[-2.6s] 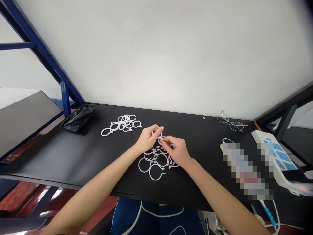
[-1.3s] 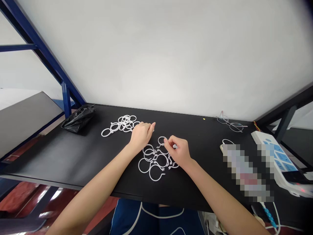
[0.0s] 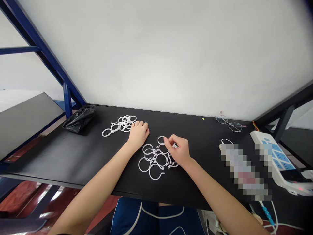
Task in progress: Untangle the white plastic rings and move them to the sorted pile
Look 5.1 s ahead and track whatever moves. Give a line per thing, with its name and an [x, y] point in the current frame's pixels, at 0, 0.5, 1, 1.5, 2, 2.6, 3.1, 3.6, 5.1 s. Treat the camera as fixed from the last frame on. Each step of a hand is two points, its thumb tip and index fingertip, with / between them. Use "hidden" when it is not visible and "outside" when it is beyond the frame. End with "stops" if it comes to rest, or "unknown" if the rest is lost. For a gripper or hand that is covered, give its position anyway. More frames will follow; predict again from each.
white plastic ring: hidden hidden [130, 137] [130, 137] [126, 138] [124, 140] [123, 142] [120, 139] [115, 136]
left hand: [148, 128]/[147, 130] [140, 130]/[146, 129] [147, 134]/[153, 134] [152, 137]/[157, 138] [142, 134]/[143, 136] [144, 136]/[142, 135] [141, 137]/[138, 135] [139, 136]/[136, 135] [159, 139]/[163, 138]
right hand: [165, 138]/[171, 148] [165, 138]/[171, 149] [166, 138]/[165, 135] [166, 140]/[163, 140] [165, 139]/[163, 140] [166, 139]/[163, 140] [165, 139]/[163, 140] [165, 139]/[163, 141] [165, 143]/[160, 139]

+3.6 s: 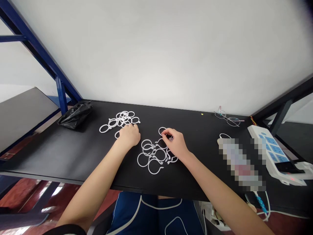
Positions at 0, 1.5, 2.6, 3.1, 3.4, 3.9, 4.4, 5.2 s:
white plastic ring: [163, 131] [162, 131] [160, 126] [159, 127] [158, 129] stops
left hand: [137, 132]/[135, 131] [158, 134]/[161, 133] [159, 132]/[164, 123] [163, 131]/[164, 124] [164, 133]/[164, 126] [159, 128]/[160, 131] [157, 128]/[159, 128] [159, 128]/[160, 127]
right hand: [164, 135]/[162, 136] [164, 138]/[158, 134] [166, 132]/[164, 130] [166, 131]/[163, 129] [165, 131]/[163, 129] [163, 133]/[161, 133] [161, 134]/[161, 137] [162, 134]/[162, 137]

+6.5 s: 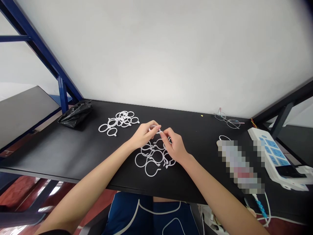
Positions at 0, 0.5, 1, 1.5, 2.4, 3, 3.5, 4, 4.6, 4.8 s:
white plastic ring: [155, 128] [155, 131] [156, 131] [150, 125] hidden hidden hidden hidden [124, 132] [124, 132]
left hand: [160, 126]/[159, 131] [160, 125]/[157, 133] [160, 125]/[158, 133] [156, 123]/[154, 122] [134, 120]/[134, 124] [138, 123]/[139, 124] [142, 124]/[137, 131] [150, 125]/[141, 134] [147, 142]/[148, 139] [148, 142]/[151, 140]
right hand: [162, 134]/[165, 139] [161, 136]/[163, 141] [161, 135]/[164, 141] [163, 133]/[165, 139] [162, 134]/[165, 140] [162, 134]/[164, 140] [162, 134]/[164, 140] [168, 134]/[166, 133] [163, 136]/[161, 137] [164, 137]/[161, 136]

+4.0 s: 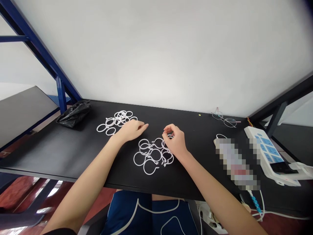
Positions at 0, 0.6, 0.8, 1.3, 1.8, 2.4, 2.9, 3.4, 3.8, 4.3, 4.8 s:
white plastic ring: hidden hidden hidden [160, 138] [159, 134] [160, 134] [156, 131] [155, 128] [153, 126] [153, 127] [150, 126]
white plastic ring: hidden hidden hidden [163, 136] [161, 133] [161, 132] [159, 130] [159, 128] [158, 127] [159, 128] [159, 130]
left hand: [148, 124]/[140, 133] [146, 141]/[147, 139] [146, 141]/[149, 139] [152, 137]/[153, 138] [155, 135]/[155, 132] [162, 142]/[158, 138] [162, 134]/[160, 137] [159, 128]/[158, 131] [159, 126]/[158, 129] [158, 124]/[157, 129] [156, 125]/[149, 132]
right hand: [166, 133]/[164, 132] [161, 135]/[159, 136] [162, 136]/[159, 135] [168, 134]/[162, 131] [164, 131]/[162, 131] [163, 130]/[163, 130] [164, 129]/[163, 128] [163, 130]/[163, 129] [159, 133]/[160, 132] [159, 134]/[160, 134] [164, 130]/[163, 130]

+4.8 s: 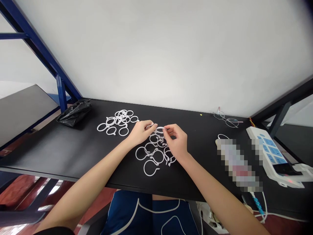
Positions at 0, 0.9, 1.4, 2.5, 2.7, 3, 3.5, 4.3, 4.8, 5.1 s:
white plastic ring: [151, 126] [153, 131] stops
white plastic ring: [160, 130] [166, 133] [165, 136] hidden hidden hidden hidden hidden hidden hidden
left hand: [157, 125]/[150, 132] [157, 136]/[157, 133] [154, 137]/[156, 136] [153, 129]/[155, 129] [154, 130]/[154, 131] [154, 128]/[154, 127] [162, 128]/[159, 130] [155, 122]/[156, 131] [153, 121]/[156, 131] [153, 120]/[156, 132]
right hand: [165, 130]/[164, 130] [172, 129]/[167, 129] [166, 133]/[161, 132] [159, 134]/[157, 134] [157, 137]/[156, 136] [158, 135]/[155, 135] [159, 134]/[159, 136] [157, 137]/[158, 142] stops

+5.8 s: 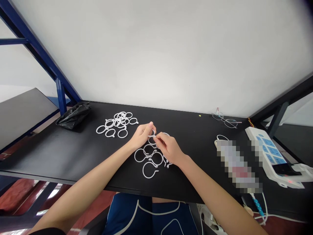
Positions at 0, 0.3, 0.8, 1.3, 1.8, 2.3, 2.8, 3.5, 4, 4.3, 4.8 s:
white plastic ring: [152, 132] [152, 132] [155, 130] [142, 119] [132, 120] [127, 120] stops
white plastic ring: hidden hidden hidden [153, 140] [153, 140] [153, 140] [153, 140] [154, 141] [152, 137] [153, 134] [151, 131]
left hand: [152, 122]/[155, 134] [154, 122]/[155, 133] [162, 132]/[160, 132] [142, 114]/[150, 122] [132, 122]/[142, 118] [127, 120]/[137, 117] [157, 128]/[158, 125] [153, 140]/[161, 132] [155, 137]/[160, 134] [156, 133]/[159, 130] [154, 127]/[154, 127]
right hand: [156, 139]/[157, 145] [156, 139]/[157, 144] [162, 133]/[160, 136] [163, 132]/[161, 137] [162, 132]/[161, 137] [162, 132]/[161, 137] [161, 133]/[160, 136] [161, 134]/[160, 136] [160, 134]/[159, 136] [159, 134]/[159, 137] [156, 136]/[155, 136]

